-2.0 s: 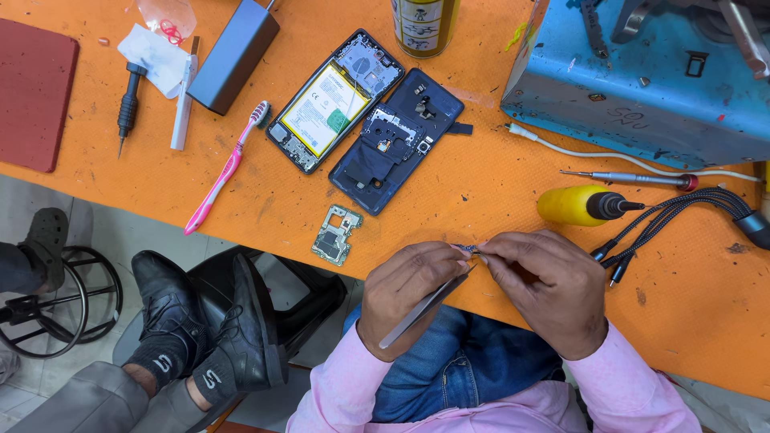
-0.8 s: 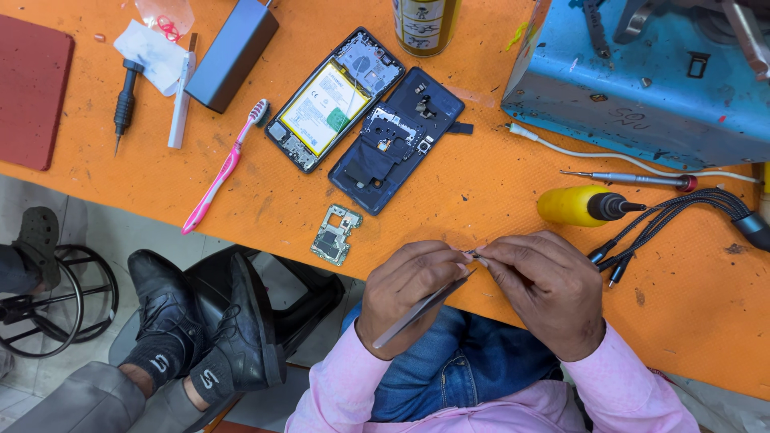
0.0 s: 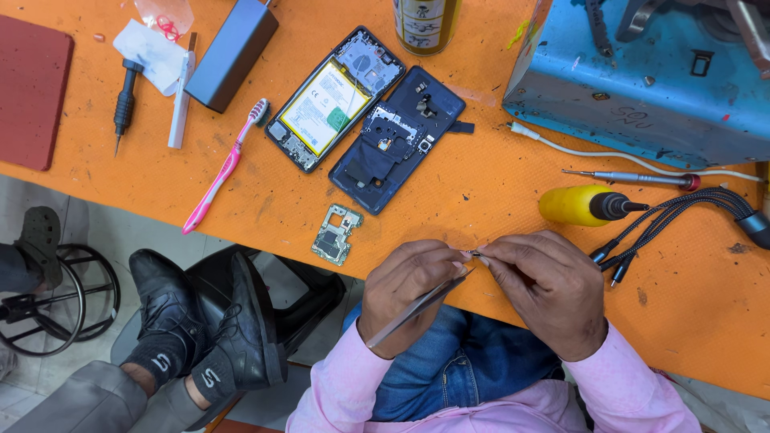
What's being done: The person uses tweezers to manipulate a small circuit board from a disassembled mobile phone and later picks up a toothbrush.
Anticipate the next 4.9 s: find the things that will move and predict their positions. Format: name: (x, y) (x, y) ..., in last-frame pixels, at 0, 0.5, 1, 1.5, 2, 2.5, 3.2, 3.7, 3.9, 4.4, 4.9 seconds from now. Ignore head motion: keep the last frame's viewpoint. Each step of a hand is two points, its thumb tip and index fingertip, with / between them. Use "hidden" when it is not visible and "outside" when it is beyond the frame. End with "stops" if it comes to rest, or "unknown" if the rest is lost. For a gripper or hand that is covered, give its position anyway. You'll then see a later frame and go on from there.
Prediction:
metal tweezers: (417, 308) (427, 313) (427, 315) (432, 316) (432, 316) (432, 316) (429, 315) (413, 303) (414, 306) (429, 314) (414, 314)

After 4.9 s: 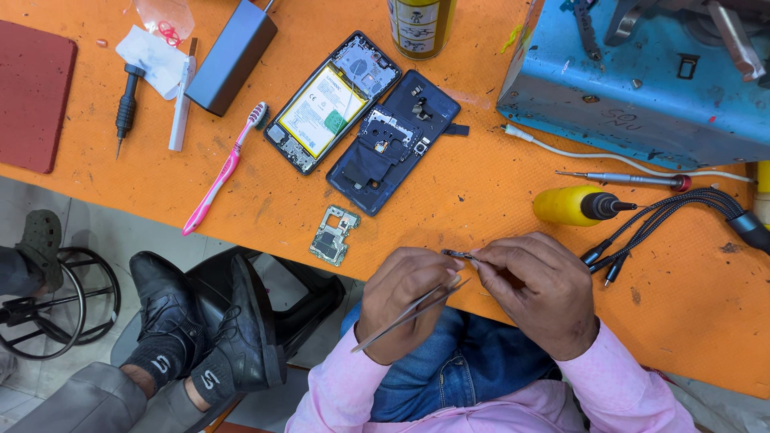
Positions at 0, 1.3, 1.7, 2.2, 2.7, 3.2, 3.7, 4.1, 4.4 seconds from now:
metal tweezers: (410, 313) (426, 319) (423, 316) (435, 325) (417, 319) (443, 328) (422, 320) (410, 312) (418, 318)
left hand: (457, 281)/(446, 270) (461, 283)/(460, 266) (459, 279)/(455, 265) (460, 287)/(461, 271) (456, 285)/(452, 271) (463, 290)/(470, 271) (458, 288)/(456, 271) stops

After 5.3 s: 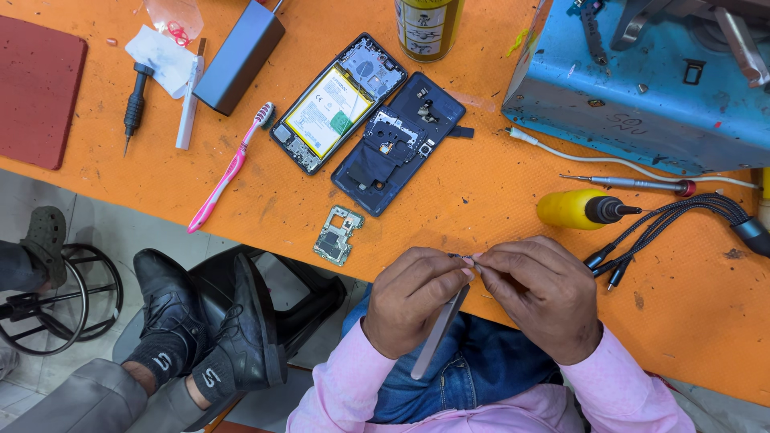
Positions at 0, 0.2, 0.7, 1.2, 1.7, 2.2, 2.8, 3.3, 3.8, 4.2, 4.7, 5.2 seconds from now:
metal tweezers: (442, 327) (425, 321) (414, 309) (445, 327) (434, 322) (432, 321) (390, 322) (394, 332) (408, 314) (408, 316) (408, 310) (419, 318)
left hand: (462, 289)/(467, 271) (463, 290)/(463, 273) (460, 281)/(456, 267) (463, 288)/(470, 270) (459, 289)/(462, 272) (466, 287)/(466, 270) (439, 275)/(441, 267) (435, 293)/(429, 271) (440, 288)/(427, 262) (441, 291)/(435, 270) (449, 285)/(444, 268) (453, 284)/(452, 269)

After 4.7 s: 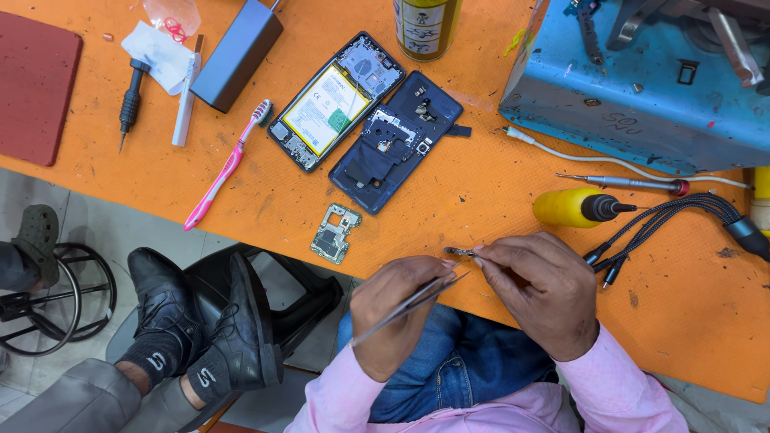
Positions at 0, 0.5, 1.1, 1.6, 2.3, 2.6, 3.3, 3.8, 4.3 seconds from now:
metal tweezers: (409, 308) (420, 316) (421, 311) (423, 308) (418, 315) (411, 313) (433, 328) (427, 324) (420, 318)
left hand: (449, 284)/(445, 266) (454, 283)/(453, 267) (462, 279)/(455, 267) (466, 278)/(456, 270) (466, 278)/(454, 269) (463, 280)/(448, 271) (458, 292)/(462, 274) (466, 284)/(466, 271) (467, 281)/(459, 271)

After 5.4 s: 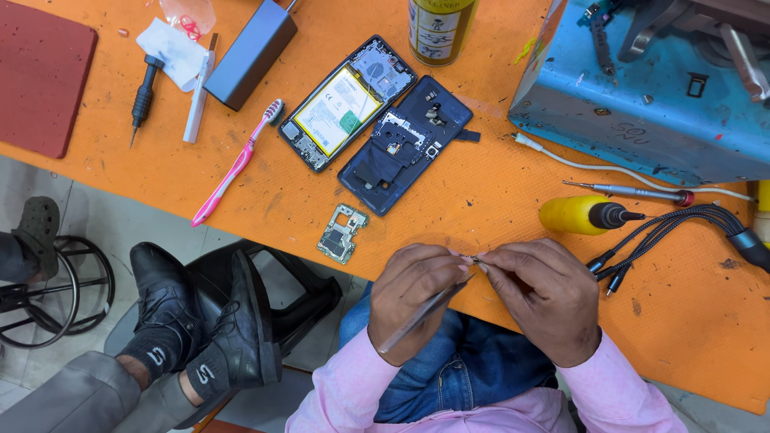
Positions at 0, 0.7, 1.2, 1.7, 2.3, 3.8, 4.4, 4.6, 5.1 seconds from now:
metal tweezers: (422, 314) (416, 311) (427, 316) (422, 312) (430, 328) (431, 325) (433, 324) (427, 317) (434, 324)

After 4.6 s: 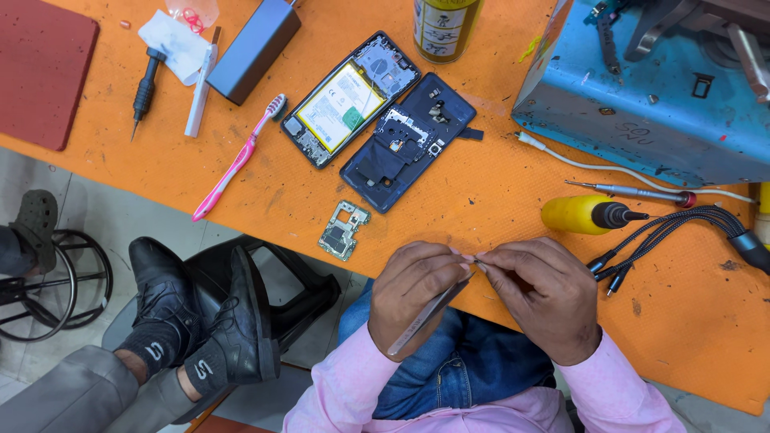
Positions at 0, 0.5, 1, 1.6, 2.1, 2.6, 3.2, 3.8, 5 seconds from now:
metal tweezers: (428, 314) (436, 321) (440, 323) (443, 324) (431, 318) (391, 303) (419, 323) stops
left hand: (470, 278)/(464, 266) (470, 282)/(468, 269) (470, 284)/(469, 270) (471, 287)/(471, 271) (471, 278)/(466, 269) (448, 270)/(436, 260) (459, 286)/(455, 267) (460, 278)/(452, 276) (462, 280)/(452, 278)

